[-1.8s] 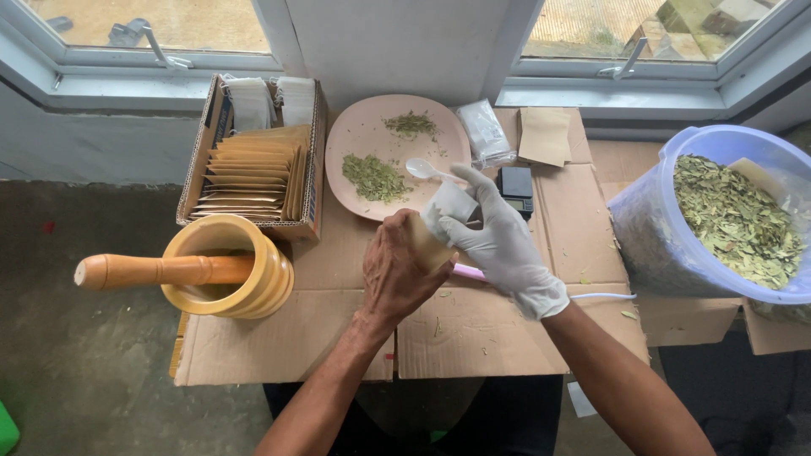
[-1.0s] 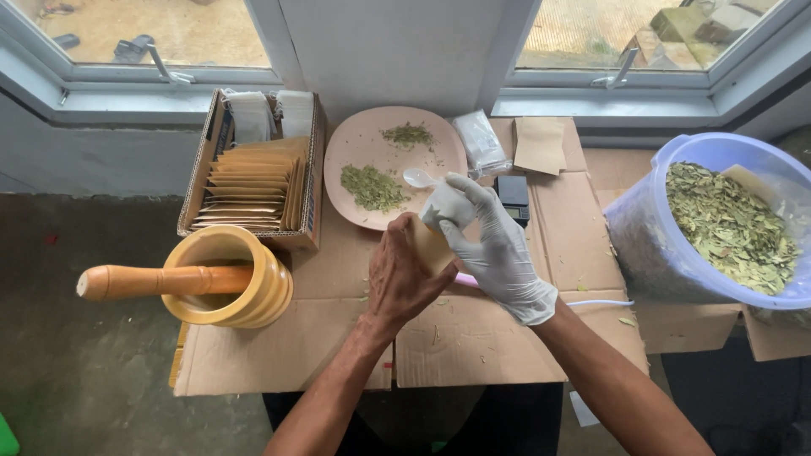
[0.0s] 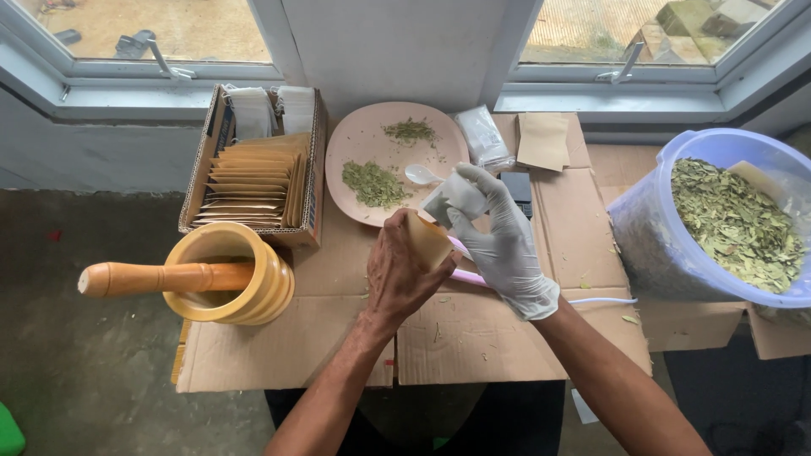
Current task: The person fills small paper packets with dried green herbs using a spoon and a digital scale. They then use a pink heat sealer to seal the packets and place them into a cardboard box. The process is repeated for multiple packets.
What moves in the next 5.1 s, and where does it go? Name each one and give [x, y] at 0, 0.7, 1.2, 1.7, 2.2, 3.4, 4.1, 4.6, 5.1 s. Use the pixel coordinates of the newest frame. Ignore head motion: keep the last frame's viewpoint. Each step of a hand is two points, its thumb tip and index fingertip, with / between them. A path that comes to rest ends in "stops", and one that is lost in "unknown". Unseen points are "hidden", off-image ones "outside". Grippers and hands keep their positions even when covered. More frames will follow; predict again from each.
white herb sachet: [455, 200] [451, 209] [444, 217] [436, 222] hidden hidden hidden hidden hidden
brown paper packet: [428, 241] [428, 240] [424, 238] [426, 243] [424, 244] [425, 251] [431, 251] [427, 275] [428, 270]
left hand: [456, 255]/[409, 209] [456, 255]/[409, 209] [444, 257]/[405, 212] [450, 258]/[411, 212] [443, 259]/[411, 218] [439, 265]/[420, 230] [445, 279]/[430, 228] [421, 281]/[431, 274] [411, 275]/[423, 268]
right hand: [449, 206]/[463, 156] [444, 217]/[449, 166] [429, 227]/[434, 177] [434, 226]/[439, 209] [435, 241]/[431, 229] [435, 267]/[425, 252] [425, 271]/[418, 263] [430, 280]/[435, 276] [426, 284]/[426, 263]

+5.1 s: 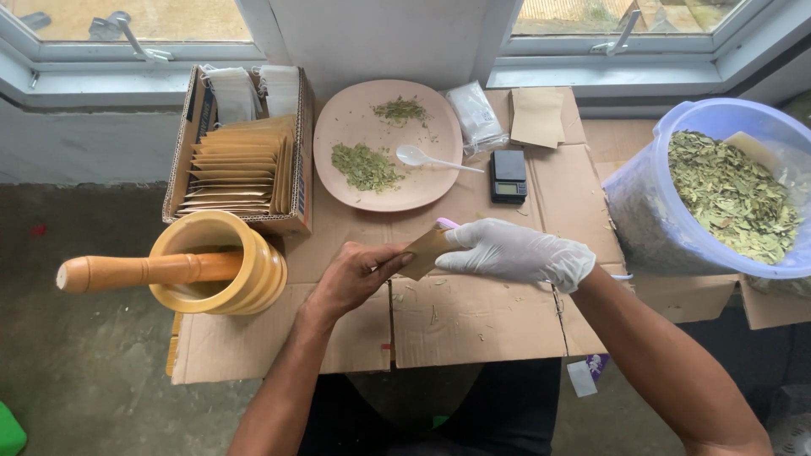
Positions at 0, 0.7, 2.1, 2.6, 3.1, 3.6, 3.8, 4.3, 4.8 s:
brown paper packet: [423, 252] [418, 245] [420, 264] [413, 275] [413, 246] [415, 253] [416, 253] [415, 261] [407, 257]
left hand: [406, 258]/[418, 251] [399, 253]/[408, 242] [402, 263]/[415, 247] [393, 262]/[410, 241] [364, 240]/[384, 264] [391, 252]/[402, 250] [398, 255]/[405, 263] [408, 254]/[416, 259] [388, 252]/[401, 253]
right hand: [421, 266]/[421, 245] [463, 242]/[446, 229] [429, 266]/[423, 246] [420, 276]/[412, 259] [428, 262]/[413, 239] [440, 275]/[430, 228] [440, 271]/[433, 223] [436, 278]/[422, 258] [443, 272]/[423, 247]

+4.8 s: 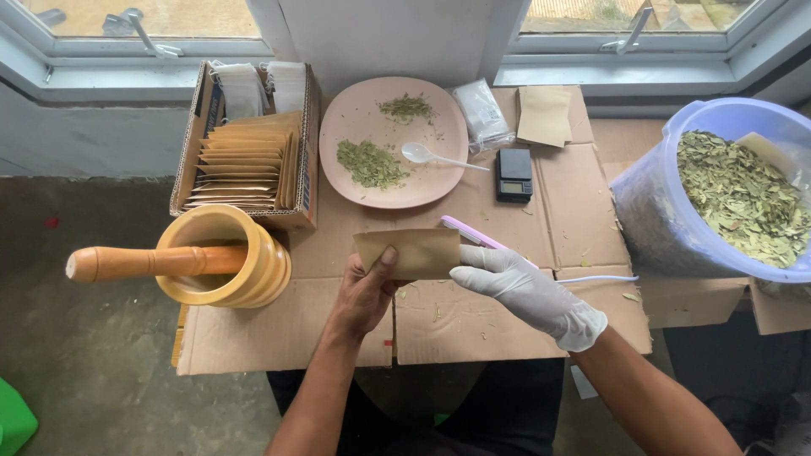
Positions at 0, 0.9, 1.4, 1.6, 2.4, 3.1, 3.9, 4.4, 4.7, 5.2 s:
brown paper packet: [408, 255] [394, 239] [388, 240] [388, 232] [417, 281] [422, 292] [425, 273] [424, 268] [423, 265] [411, 258]
pink heat sealer: [478, 239] [478, 239] [478, 239] [478, 239] [478, 239] [478, 239] [478, 239] [478, 239] [478, 239] [498, 226]
left hand: [389, 249]/[402, 250] [370, 236]/[381, 223] [365, 239]/[378, 225] [360, 234]/[373, 217] [419, 252]/[418, 241] [420, 247]/[419, 243] [418, 235]/[420, 227] [415, 239]/[417, 227] [412, 248]/[414, 241] [396, 244]/[400, 237]
right hand: [443, 269]/[424, 245] [447, 246]/[431, 218] [434, 248]/[431, 230] [422, 254]/[438, 216] [428, 250]/[429, 247] [430, 240]/[432, 239] [441, 235]/[443, 233] [440, 235]/[442, 230] [452, 234]/[458, 213] [493, 252]/[505, 220]

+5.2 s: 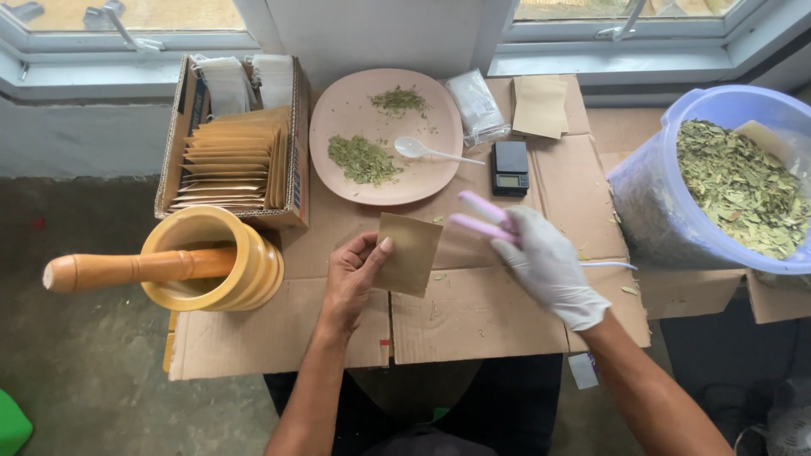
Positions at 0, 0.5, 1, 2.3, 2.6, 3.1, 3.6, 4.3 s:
brown paper packet: [407, 255] [433, 262] [437, 266] [430, 268] [431, 270] [429, 270] [430, 271] [421, 263]
pink heat sealer: [498, 227] [477, 250] [472, 245] [466, 248] [466, 249] [465, 249] [464, 248] [497, 221]
left hand: [391, 241]/[396, 233] [421, 247]/[426, 242] [425, 248]/[431, 244] [429, 259]/[432, 251] [427, 258]/[431, 251] [427, 255]/[432, 257] [421, 249]/[435, 257] [400, 244]/[422, 247]
right hand: [491, 247]/[503, 215] [471, 270]/[474, 233] [466, 261]/[468, 237] [464, 259]/[462, 242] [464, 260]/[462, 243] [463, 259]/[461, 243] [462, 259]/[460, 244] [486, 240]/[489, 210]

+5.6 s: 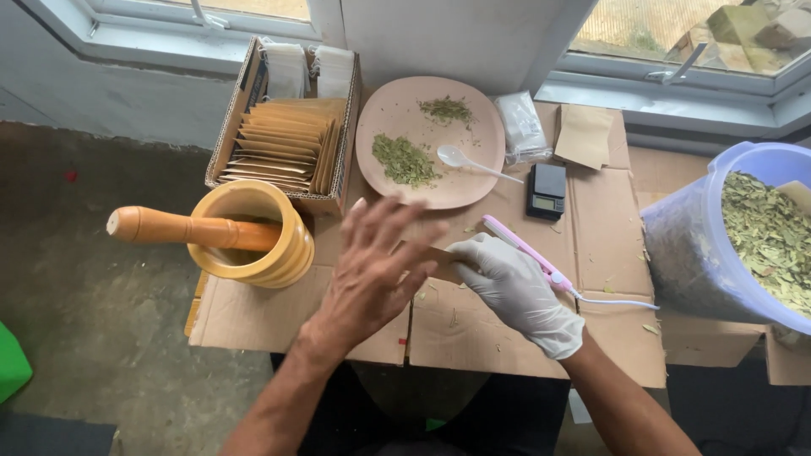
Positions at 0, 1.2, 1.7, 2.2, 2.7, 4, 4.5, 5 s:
brown paper packet: [431, 261] [277, 45] [288, 83] [292, 94] [293, 75] [305, 96] [290, 106] [297, 106]
left hand: [430, 265]/[441, 225] [257, 28]/[269, 23] [275, 63]/[285, 63] [282, 70]/[292, 71] [266, 52]/[281, 55] [285, 71]/[306, 73] [274, 98]/[274, 111] [350, 89]/[347, 49]
right hand: [450, 266]/[440, 254] [542, 289]/[533, 261] [546, 299]/[544, 272] [556, 298]/[547, 273] [555, 299]/[548, 274] [520, 312]/[513, 288] [496, 298]/[489, 276] [459, 289]/[450, 272]

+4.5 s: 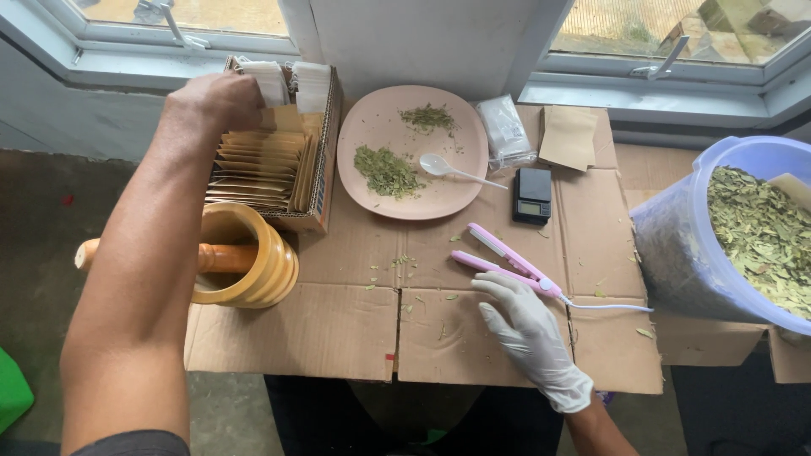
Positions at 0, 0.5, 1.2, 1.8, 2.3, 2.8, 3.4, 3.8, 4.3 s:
left hand: [251, 115]/[252, 128] [316, 104]/[313, 64] [439, 273]/[443, 256] [441, 275]/[448, 253] [441, 270]/[448, 250] stops
right hand: [483, 306]/[475, 283] [445, 298]/[436, 281] [429, 283]/[437, 282] stops

